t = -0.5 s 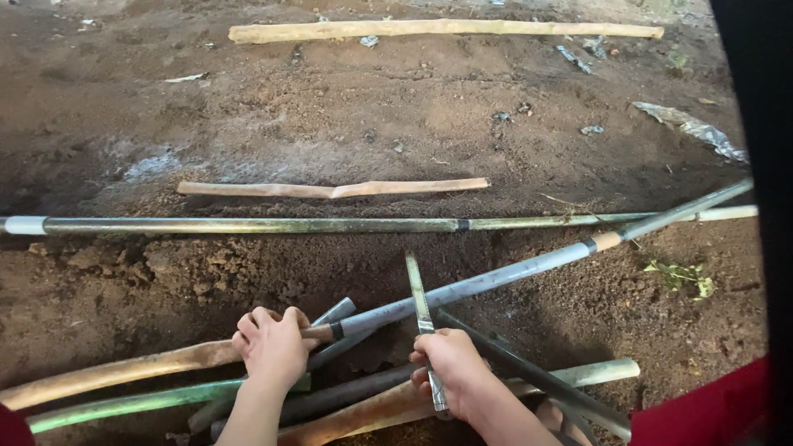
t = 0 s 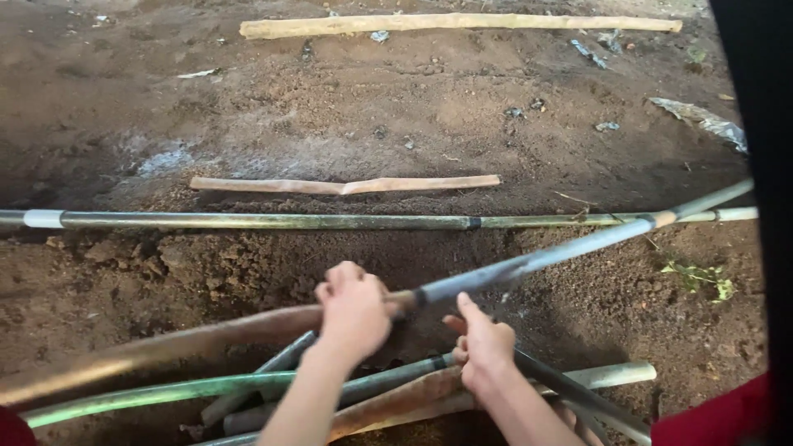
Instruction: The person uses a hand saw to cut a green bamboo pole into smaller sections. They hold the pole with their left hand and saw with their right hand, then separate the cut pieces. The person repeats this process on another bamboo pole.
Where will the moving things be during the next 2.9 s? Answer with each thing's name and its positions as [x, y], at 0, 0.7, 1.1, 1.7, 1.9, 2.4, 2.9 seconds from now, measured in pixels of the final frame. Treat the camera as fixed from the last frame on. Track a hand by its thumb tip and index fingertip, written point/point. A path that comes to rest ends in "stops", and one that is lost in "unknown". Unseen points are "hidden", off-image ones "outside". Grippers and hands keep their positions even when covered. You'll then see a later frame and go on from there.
small hand saw: [496, 310] [506, 309] [507, 295] [461, 299] [465, 294] [422, 314] [411, 321]
long gray-blue pole with brown wooden end: [477, 280] [506, 295] [497, 276] [456, 279] [455, 280] [463, 273] [465, 274]
left hand: [396, 303]/[377, 296] [325, 350]/[307, 336] [319, 338]/[308, 359] [364, 335]/[355, 304] [377, 327]/[367, 308] [389, 309]/[379, 296] [389, 314]/[381, 304]
right hand: [465, 299]/[463, 315] [472, 300]/[475, 317] [469, 281]/[475, 299] [419, 286]/[428, 306] [427, 293]/[434, 310] [440, 370]/[440, 361] [443, 393]/[451, 390]

